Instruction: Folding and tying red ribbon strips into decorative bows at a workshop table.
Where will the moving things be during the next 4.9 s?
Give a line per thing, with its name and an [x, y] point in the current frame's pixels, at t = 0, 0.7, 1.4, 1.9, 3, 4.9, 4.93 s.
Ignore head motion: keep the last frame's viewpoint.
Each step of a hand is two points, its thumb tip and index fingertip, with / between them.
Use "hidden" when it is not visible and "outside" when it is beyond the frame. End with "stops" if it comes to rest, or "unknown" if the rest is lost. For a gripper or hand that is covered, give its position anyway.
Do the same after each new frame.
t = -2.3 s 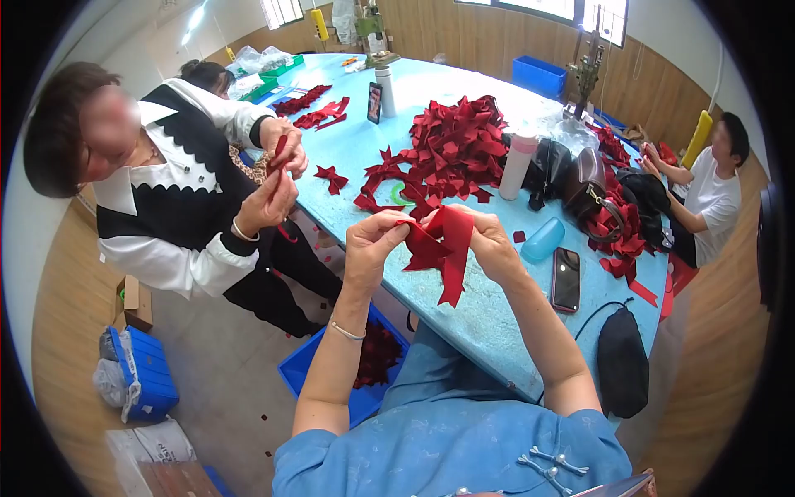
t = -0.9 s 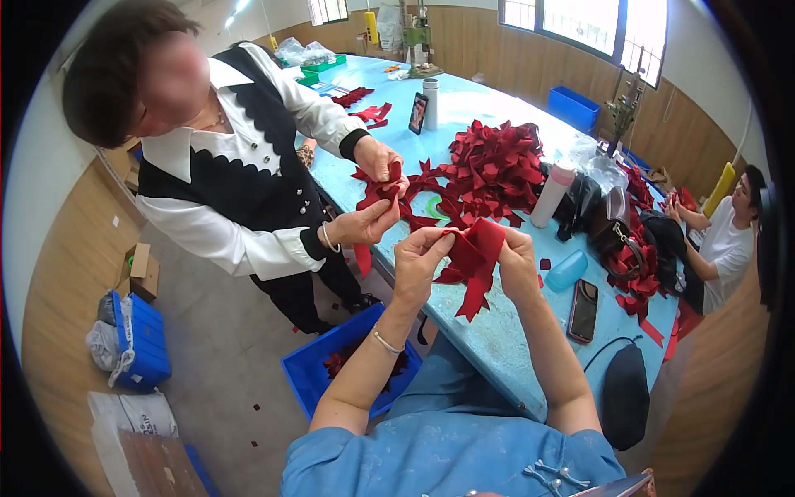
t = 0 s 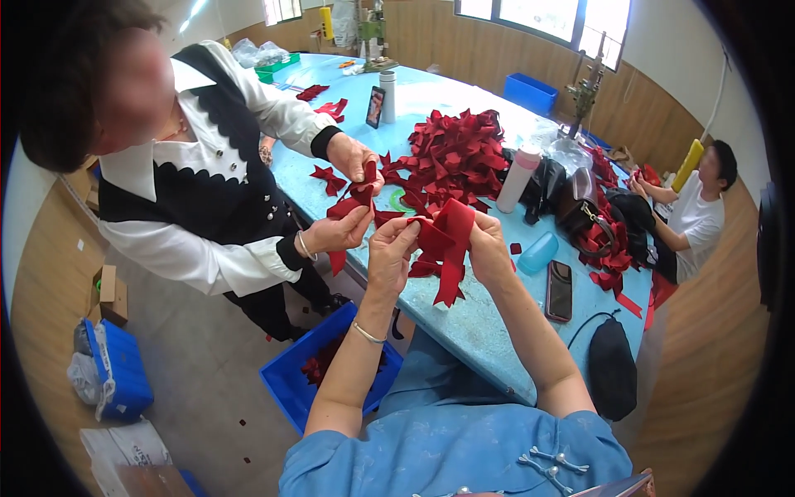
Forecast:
red ribbon strip: [445, 236] [463, 235] [568, 227] [548, 232] [528, 251] [519, 259] [519, 259]
left hand: [414, 222]/[418, 217] [432, 218]/[438, 211] [527, 193]/[541, 190] [523, 211]/[533, 204] [500, 235]/[505, 223] [501, 260]/[503, 246] [501, 260]/[503, 247]
right hand: [459, 214]/[442, 211] [475, 222]/[460, 215] [585, 210]/[566, 201] [574, 211]/[560, 200] [549, 239]/[536, 237] [520, 260]/[521, 241] [520, 262]/[521, 243]

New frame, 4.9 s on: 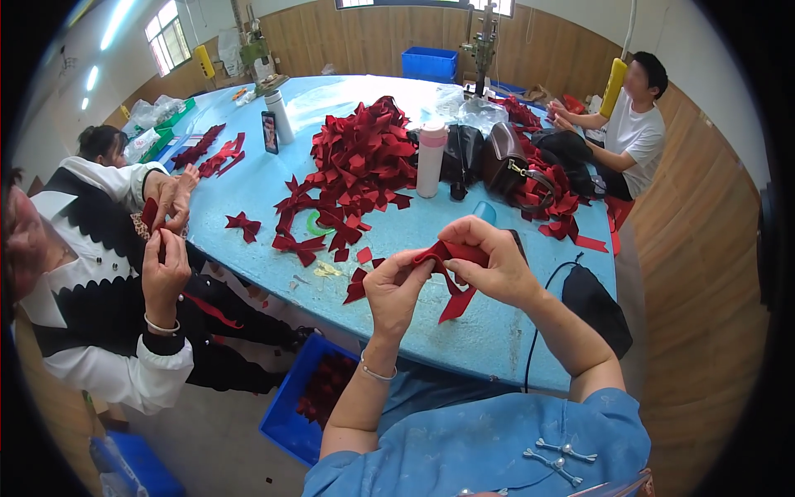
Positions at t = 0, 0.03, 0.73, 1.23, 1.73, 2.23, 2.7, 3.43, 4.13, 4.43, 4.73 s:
red ribbon strip: [450, 258] [449, 258] [435, 264] [438, 271] [450, 281] [452, 286] [436, 284] [429, 270] [422, 266] stops
left hand: [430, 265]/[426, 249] [430, 265]/[427, 249] [429, 266]/[430, 255] [430, 271]/[432, 262] [439, 272]/[441, 263] [437, 280]/[434, 277] [418, 274]/[418, 270] [409, 258]/[410, 249] [399, 259]/[398, 252] [399, 261]/[399, 255] [405, 262]/[407, 257]
right hand: [449, 262]/[444, 238] [450, 263]/[444, 241] [452, 256]/[454, 250] [443, 258]/[453, 251] [447, 258]/[454, 251] [474, 251]/[456, 252] [449, 273]/[424, 250] [417, 280]/[414, 265] [415, 268]/[417, 256] [412, 270]/[414, 262] [416, 269]/[414, 267]

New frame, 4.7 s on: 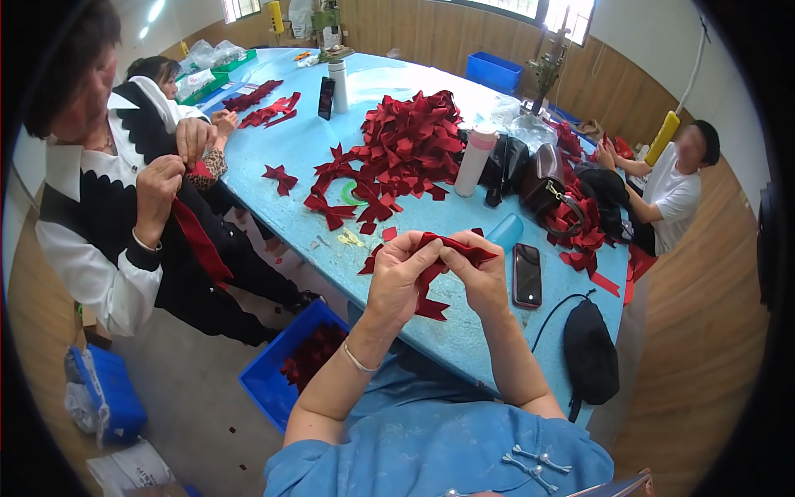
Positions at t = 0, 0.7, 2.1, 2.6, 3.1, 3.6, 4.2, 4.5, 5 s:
red ribbon strip: [447, 251] [451, 246] [453, 266] [444, 267] [430, 281] [413, 289] [344, 349] [322, 358] [317, 365]
red ribbon strip: [193, 174] [193, 174] [193, 174] [193, 174] [193, 174] [193, 174] [193, 174] [271, 285] [266, 278]
left hand: [432, 243]/[435, 239] [449, 267]/[447, 257] [445, 269]/[445, 247] [439, 269]/[438, 254] [424, 277]/[426, 272] [402, 280]/[403, 278] [325, 344]/[322, 342] [305, 359]/[301, 357] [301, 365]/[299, 362]
right hand: [441, 252]/[439, 250] [453, 237]/[453, 240] [461, 260]/[463, 253] [446, 269]/[446, 262] [431, 283]/[427, 277] [410, 302]/[406, 281] [361, 304]/[347, 297] [305, 290]/[294, 285] [283, 276]/[278, 280]

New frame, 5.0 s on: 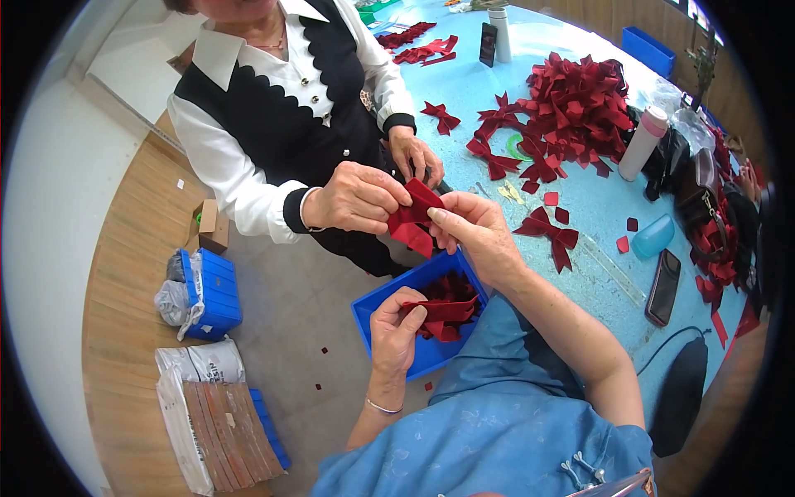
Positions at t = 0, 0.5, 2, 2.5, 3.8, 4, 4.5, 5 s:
red ribbon strip: [441, 313] [442, 314] [446, 318] [425, 255] [442, 252] [448, 253] [485, 246] [483, 249]
red ribbon strip: [416, 209] [412, 201] [422, 174] [429, 164] [473, 187] [496, 188] [513, 232] [514, 241]
left hand: [425, 309]/[423, 305] [428, 310]/[427, 307] [430, 314]/[429, 311] [421, 255]/[415, 247] [432, 247]/[429, 243] [436, 251]/[432, 244] [481, 238]/[478, 232] [473, 237]/[467, 231]
right hand: [435, 211]/[428, 214] [441, 192]/[437, 202] [424, 150]/[424, 146] [442, 157]/[437, 147] [489, 176]/[479, 161] [507, 184]/[500, 171] [505, 214]/[500, 205] [530, 264]/[511, 239]

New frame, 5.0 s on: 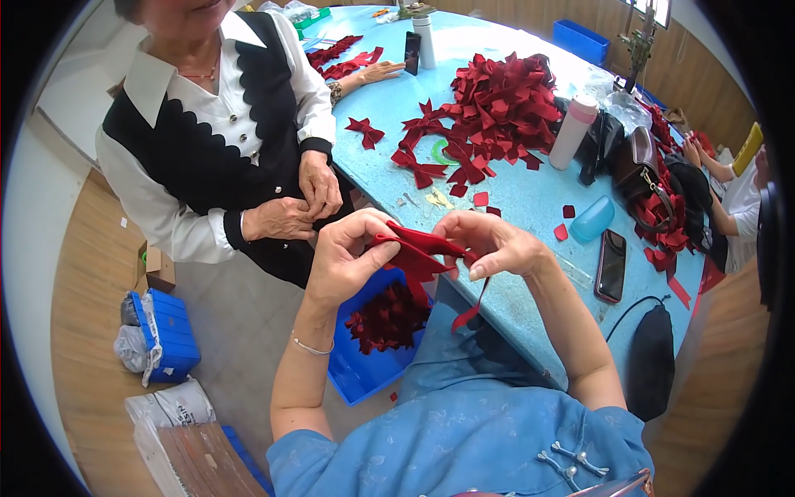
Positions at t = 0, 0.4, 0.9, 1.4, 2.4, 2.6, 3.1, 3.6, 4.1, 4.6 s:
red ribbon strip: [412, 257] [413, 259] [440, 243] [448, 245] [476, 223] [492, 213] [497, 216] [496, 224] [471, 236] [464, 244]
red ribbon strip: [439, 246] [442, 240] [456, 233] [458, 236] [483, 213] [500, 203] [506, 208] [506, 215] [481, 226] [473, 235]
left hand: [400, 247]/[394, 242] [398, 249]/[394, 244] [415, 236]/[416, 232] [421, 234]/[420, 230] [458, 196]/[463, 188] [473, 184]/[478, 179] [485, 184]/[488, 178] [488, 198]/[491, 194] [455, 197]/[455, 190] [457, 225]/[455, 217]
right hand: [461, 265]/[439, 244] [469, 242]/[464, 238] [471, 232]/[471, 225] [482, 238]/[480, 229] [501, 226]/[500, 217] [509, 209]/[522, 205] [502, 210]/[514, 202] [491, 219]/[509, 210] [476, 238]/[481, 219] [474, 235]/[479, 224]

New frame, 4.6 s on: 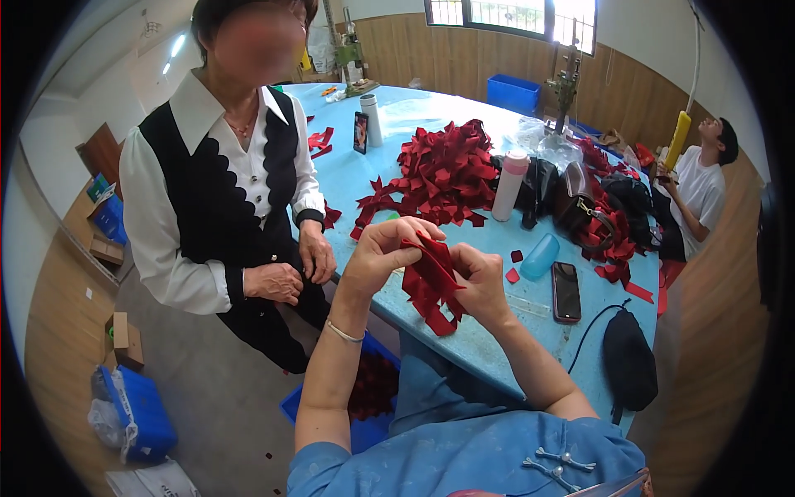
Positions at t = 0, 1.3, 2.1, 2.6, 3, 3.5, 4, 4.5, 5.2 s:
red ribbon strip: [430, 273] [427, 279] [437, 263] [436, 260] [434, 261] [433, 261] [428, 266] [419, 269] [413, 257]
red ribbon strip: [436, 266] [433, 271] [444, 255] [443, 254] [439, 253] [438, 253] [433, 259] [425, 259] [410, 234]
left hand: [423, 256]/[421, 251] [410, 265]/[408, 262] [423, 248]/[422, 243] [425, 250]/[425, 245] [420, 248]/[420, 242] [415, 253]/[413, 248] [411, 259]/[410, 251] [410, 264]/[410, 257] [399, 259]/[397, 253]
right hand: [436, 268]/[439, 260] [451, 265]/[448, 254] [444, 266]/[443, 246] [435, 260]/[439, 250] [435, 279]/[426, 251] [451, 271]/[427, 243] [439, 247]/[420, 250] [429, 268]/[413, 252] [442, 227]/[408, 194]

